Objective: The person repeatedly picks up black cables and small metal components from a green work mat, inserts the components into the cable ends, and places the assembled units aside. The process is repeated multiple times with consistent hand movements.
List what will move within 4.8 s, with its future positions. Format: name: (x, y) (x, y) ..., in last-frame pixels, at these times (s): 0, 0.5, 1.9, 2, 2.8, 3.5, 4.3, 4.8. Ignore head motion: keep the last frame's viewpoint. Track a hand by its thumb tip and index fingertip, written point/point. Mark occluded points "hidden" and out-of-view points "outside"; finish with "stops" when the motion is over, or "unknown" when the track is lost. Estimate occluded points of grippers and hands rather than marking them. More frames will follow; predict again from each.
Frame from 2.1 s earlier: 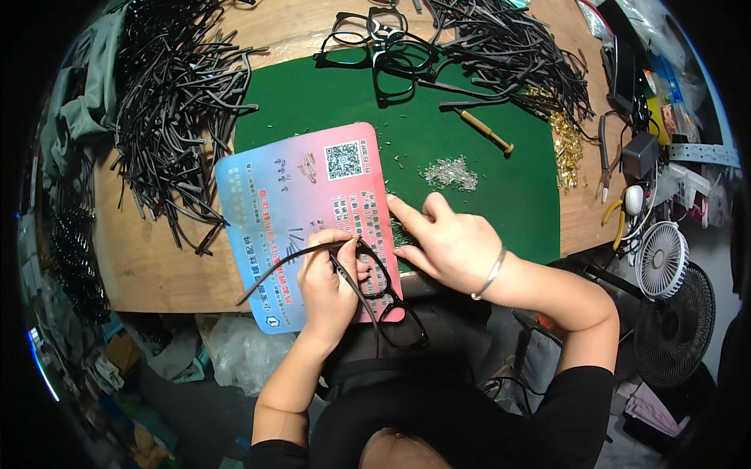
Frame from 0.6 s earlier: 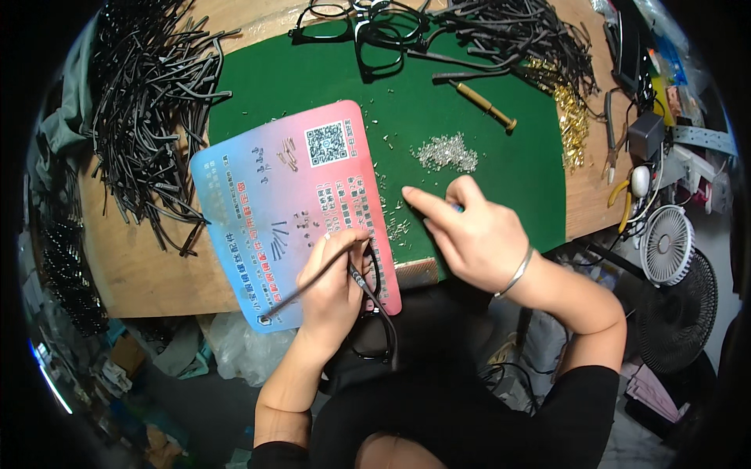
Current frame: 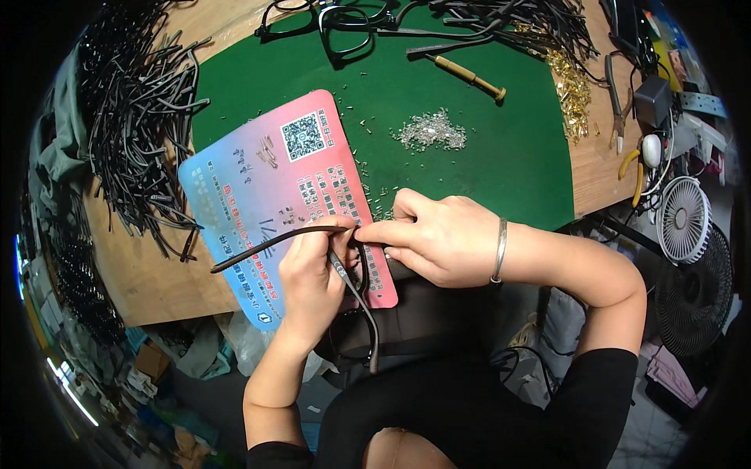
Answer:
dark eyeglass frame: (358, 295) (359, 297) (327, 224) (322, 220) (322, 214) (321, 214) (285, 238) (154, 313)
dark temple arm: (364, 307) (371, 301) (361, 370) (353, 347) (314, 351) (314, 358) hidden hidden
brass screwdriver with grey and blue grip: (420, 207) (401, 219) (444, 204) (448, 211) (401, 263) (399, 273) (398, 259) (399, 242)
left hand: (343, 231)/(346, 223) (344, 231)/(348, 223) (363, 291)/(358, 288) (361, 286)/(356, 285) (355, 280)/(346, 279) (355, 278)/(349, 279) (357, 284)/(359, 273) (182, 274)/(173, 265)
right hand: (401, 251)/(364, 231) (401, 238)/(383, 220) (439, 224)/(405, 198) (433, 234)/(403, 206) (403, 287)/(371, 274) (397, 283)/(369, 261) (404, 272)/(378, 238) (404, 258)/(384, 228)

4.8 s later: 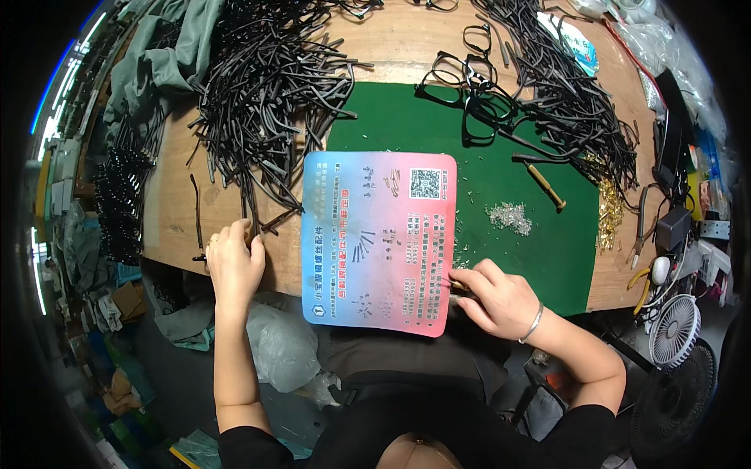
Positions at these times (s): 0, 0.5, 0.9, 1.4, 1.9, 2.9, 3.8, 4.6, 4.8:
dark eyeglass frame: (211, 256) (230, 255) stops
brass screwdriver with grey and blue grip: (462, 287) (494, 284) (588, 174) (609, 205) (585, 189) (505, 289) hidden (523, 262) (513, 270)
black temple arm with bent tip: hidden (341, 175) (355, 186) stops
dark temple arm: hidden hidden (302, 201) (406, 261) (433, 286) (465, 319) (443, 284) (438, 280) (436, 280)
left hand: (252, 238)/(247, 226) (282, 185)/(276, 181) (309, 189)/(303, 177) (408, 263)/(411, 244) (434, 285)/(442, 272) (466, 321)/(481, 304) (441, 290)/(453, 268) (436, 285)/(445, 265) (438, 285)/(447, 267)
right hand: (461, 301)/(456, 273) (488, 293)/(487, 273) (590, 187)/(593, 182) (592, 206)/(595, 200) (575, 195)/(580, 194) (482, 300)/(478, 296) (510, 273)/(509, 244) (511, 273)/(507, 242) (501, 282)/(496, 255)

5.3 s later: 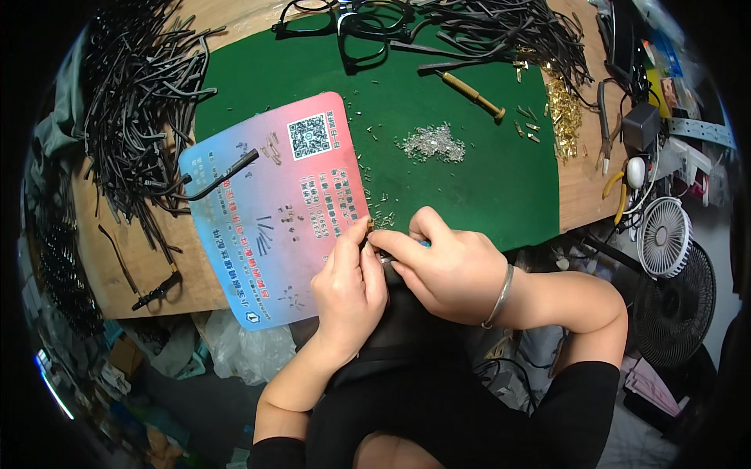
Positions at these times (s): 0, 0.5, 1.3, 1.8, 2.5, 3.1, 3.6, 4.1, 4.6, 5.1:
brass screwdriver with grey and blue grip: (421, 244) (389, 246) (431, 237) (508, 104) (446, 234) (440, 219) (456, 203) (463, 188) (458, 187) hidden
dark temple arm: (364, 240) (364, 244) (332, 113) (355, 165) hidden hidden hidden hidden hidden hidden
dark temple arm: hidden hidden (413, 40) (295, 242) (392, 289) (388, 278) (339, 257) (352, 249) stops
left hand: (365, 244)/(363, 217) (364, 241)/(365, 212) (415, 75)/(427, 61) (366, 249)/(357, 185) (403, 281)/(414, 258) (401, 276)/(413, 257) (352, 255)/(359, 225) (358, 248)/(365, 219) (352, 249)/(362, 222) (352, 247)/(354, 213)
right hand: (404, 267)/(384, 237) (393, 258)/(379, 238) (425, 255)/(417, 221) (518, 115)/(522, 103) (421, 252)/(429, 241) (410, 253)/(414, 251) (454, 222)/(445, 184) (448, 205)/(435, 167) (453, 203)/(429, 168) (399, 263)/(374, 236)

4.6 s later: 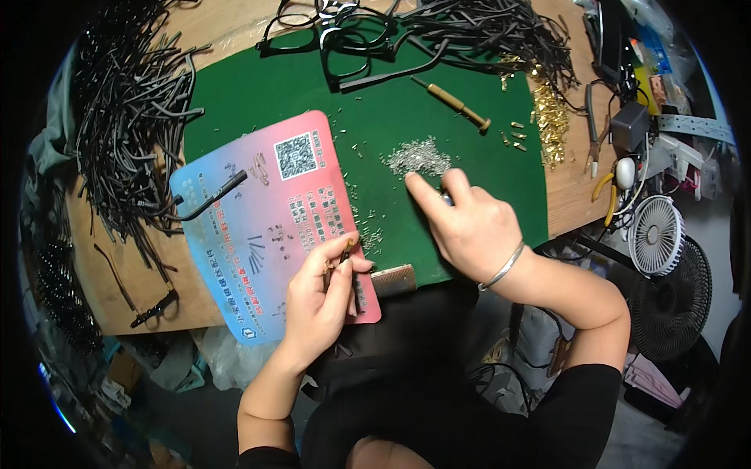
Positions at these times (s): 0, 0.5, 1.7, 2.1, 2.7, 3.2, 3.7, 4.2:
brass screwdriver with grey and blue grip: (445, 199) hidden (381, 240) (322, 32) (415, 279) (403, 292) (427, 254) (420, 227)
dark temple arm: hidden hidden hidden (298, 336) (236, 223) (258, 269) (273, 282) (286, 307)
dark temple arm: (334, 265) (339, 262) hidden (313, 342) (296, 287) (347, 285) (367, 291) (355, 299)
glossy black eyeglass front: (340, 41) (340, 41) (340, 41) (340, 13) (369, 286) (362, 283) (354, 300) (342, 308)
left hand: (342, 264)/(350, 237) (342, 262)/(343, 229) (298, 229)/(282, 183) (295, 264)/(302, 215) (279, 234)/(279, 233) (325, 237)/(323, 231) (322, 245)/(324, 234) (316, 255)/(327, 244)
right hand: (440, 215)/(415, 182) (388, 277)/(362, 252) (381, 255)/(376, 227) (324, 61)/(345, 45) (399, 305)/(382, 288) (396, 302)/(386, 277) (416, 272)/(410, 239) (416, 243)/(389, 215)

